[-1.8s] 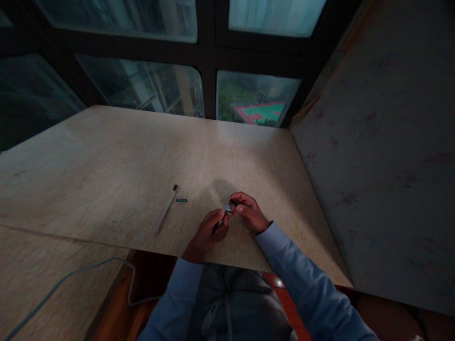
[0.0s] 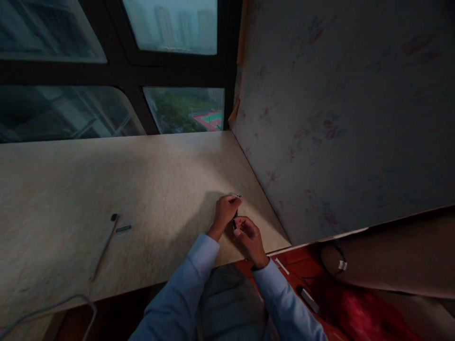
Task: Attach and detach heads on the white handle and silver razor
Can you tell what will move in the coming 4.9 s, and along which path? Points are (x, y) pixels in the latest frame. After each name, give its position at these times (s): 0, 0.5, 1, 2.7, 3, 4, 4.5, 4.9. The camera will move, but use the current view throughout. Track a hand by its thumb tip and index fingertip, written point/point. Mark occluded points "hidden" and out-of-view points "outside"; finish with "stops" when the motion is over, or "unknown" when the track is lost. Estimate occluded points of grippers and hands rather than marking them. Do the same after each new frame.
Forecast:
silver razor handle: (235, 200) (245, 204) stops
dark razor cartridge: (235, 224) (238, 221) (238, 222) (162, 240) (167, 239) (170, 228) (172, 222) (181, 225)
white toothbrush with dark bristles: (104, 247) (104, 247) (104, 247) (104, 247) (107, 248) (104, 264) (199, 224) (201, 221)
left hand: (241, 199)/(240, 207) (248, 197)/(245, 200) (235, 198)/(233, 205) (166, 234)/(171, 228) (175, 236)/(176, 232) unknown
right hand: (234, 230)/(234, 224) (239, 228)/(239, 220) (238, 228)/(238, 220) (59, 291)/(81, 263) (92, 275)/(101, 265) (87, 283)/(94, 258) (184, 225)/(185, 217) (186, 220)/(187, 223)

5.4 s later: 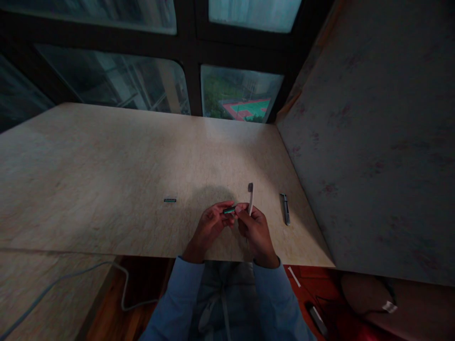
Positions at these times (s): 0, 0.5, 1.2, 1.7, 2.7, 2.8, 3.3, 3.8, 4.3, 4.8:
dark razor cartridge: (229, 210) (227, 212) (226, 211) (217, 204) stops
white toothbrush with dark bristles: (250, 212) (246, 214) (245, 218) (237, 217) (229, 220) (233, 218) (231, 218) (231, 219) (238, 215) (237, 215)
left hand: (219, 211)/(231, 204) (220, 210)/(232, 212) (219, 209)/(228, 217) (212, 200)/(226, 203) (212, 198)/(225, 200) (212, 198)/(224, 203) (213, 198)/(225, 200) (213, 200)/(224, 200) (214, 200)/(222, 205) (213, 202)/(221, 207)
right hand: (237, 207)/(236, 210) (234, 209)/(232, 212) (234, 213)/(229, 208) (238, 215)/(233, 226) (227, 217)/(222, 225) (230, 214)/(225, 222) (228, 215)/(221, 222) (229, 216)/(221, 220) (233, 214)/(226, 217) (233, 214)/(227, 218)

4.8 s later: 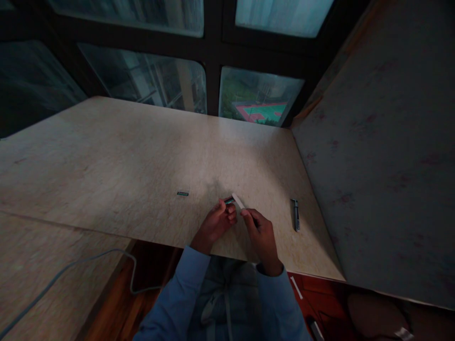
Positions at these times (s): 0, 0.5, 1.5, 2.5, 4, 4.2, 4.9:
white toothbrush with dark bristles: (247, 214) (245, 216) (244, 216) (242, 218) (303, 232) (314, 237) (280, 211)
right hand: (243, 212)/(236, 216) (242, 213)/(234, 217) (240, 213)/(233, 217) (240, 215)/(232, 218) (302, 235)/(298, 222) (311, 238)/(306, 225) (283, 219)/(275, 204)

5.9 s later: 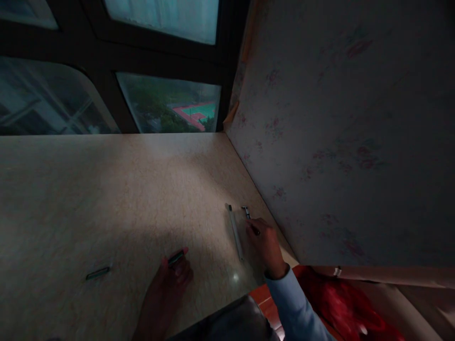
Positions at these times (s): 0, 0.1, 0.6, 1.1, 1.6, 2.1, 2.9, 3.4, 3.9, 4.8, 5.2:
silver razor handle: (251, 222) (252, 221) (254, 222) (247, 239) (248, 238) (259, 227) stops
dark razor cartridge: (176, 258) (177, 257) (199, 236) (225, 224) (226, 226) (225, 223) (227, 223) (236, 230) (236, 233) (267, 217) (266, 218)
left hand: (171, 254)/(182, 254) (171, 254)/(182, 254) (193, 242)/(205, 229) (224, 235)/(229, 217) (230, 235)/(230, 220) (220, 224)/(231, 223) (226, 226)/(231, 221) (237, 239)/(235, 222) (238, 240)/(237, 228) (240, 237)/(240, 229) (236, 234)/(236, 230)
right hand: (248, 225)/(243, 223) (251, 221)/(249, 215) (251, 223)/(248, 222) (247, 248)/(244, 245) (248, 246)/(245, 240) (257, 231)/(257, 227) (263, 225)/(261, 222) (238, 250)/(238, 227) (241, 247)/(233, 228) (268, 226)/(263, 213) (272, 222)/(266, 220)

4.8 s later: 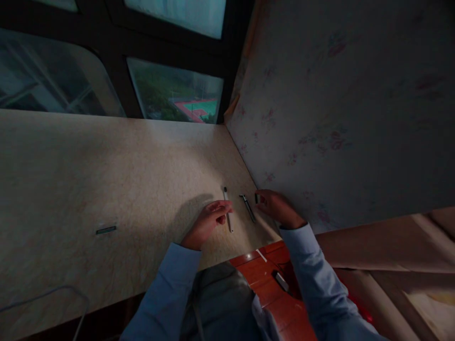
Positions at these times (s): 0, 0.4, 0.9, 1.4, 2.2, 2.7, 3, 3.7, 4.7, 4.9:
razor cartridge with teal strip: (106, 229) (106, 229) (106, 229) (106, 229) (113, 234) (184, 235) (199, 237) (236, 228) (263, 229) (265, 230)
clear plastic cartridge cover: (106, 232) (106, 232) (106, 232) (106, 232) (114, 237) (182, 239) (197, 240) (226, 229) (242, 200) (235, 192)
left hand: (230, 208)/(231, 205) (227, 205)/(227, 205) (227, 205)/(226, 206) (170, 221)/(170, 216) (122, 238)/(110, 216) (188, 244)/(183, 221) (205, 244)/(202, 221) (228, 234)/(225, 215) (249, 205)/(243, 198) (249, 201)/(242, 195)
right hand: (257, 205)/(253, 195) (260, 205)/(256, 203) (260, 208)/(254, 204) (217, 236)/(214, 230) (188, 251)/(184, 246) (187, 239)/(182, 233) (202, 241)/(199, 239) (238, 232)/(237, 232) (265, 234)/(263, 235) (266, 233)/(264, 236)

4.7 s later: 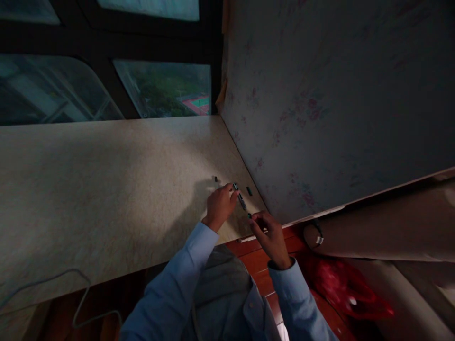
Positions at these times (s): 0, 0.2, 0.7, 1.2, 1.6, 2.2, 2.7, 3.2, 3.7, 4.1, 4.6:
silver razor handle: (240, 198) (240, 198) (239, 196) (210, 202) (187, 221) (167, 224) (159, 220) (161, 222) (167, 223) (174, 222) (168, 225)
razor cartridge with teal strip: (250, 216) (251, 216) (249, 217) (245, 209) (214, 202) (180, 209) (171, 206) (175, 210) (179, 211) (186, 212) (188, 204)
clear plastic cartridge cover: (230, 189) (225, 181) (228, 191) (232, 202) stops
left hand: (238, 193)/(234, 186) (240, 189)/(234, 184) (238, 188)/(234, 185) (213, 194)/(214, 191) (190, 208)/(193, 202) (178, 212)/(189, 206) (169, 212)/(179, 202) (173, 218)/(180, 205) (178, 219)/(185, 209) (184, 213)/(192, 211) (166, 207)/(181, 223)
right hand: (250, 220)/(250, 222) (251, 220)/(251, 223) (250, 221)/(250, 223) (245, 215)/(246, 217) (214, 206)/(214, 205) (189, 209)/(178, 211) (174, 212)/(171, 198) (177, 217)/(174, 203) (183, 220)/(177, 205) (188, 219)/(186, 206) (191, 207)/(189, 198)

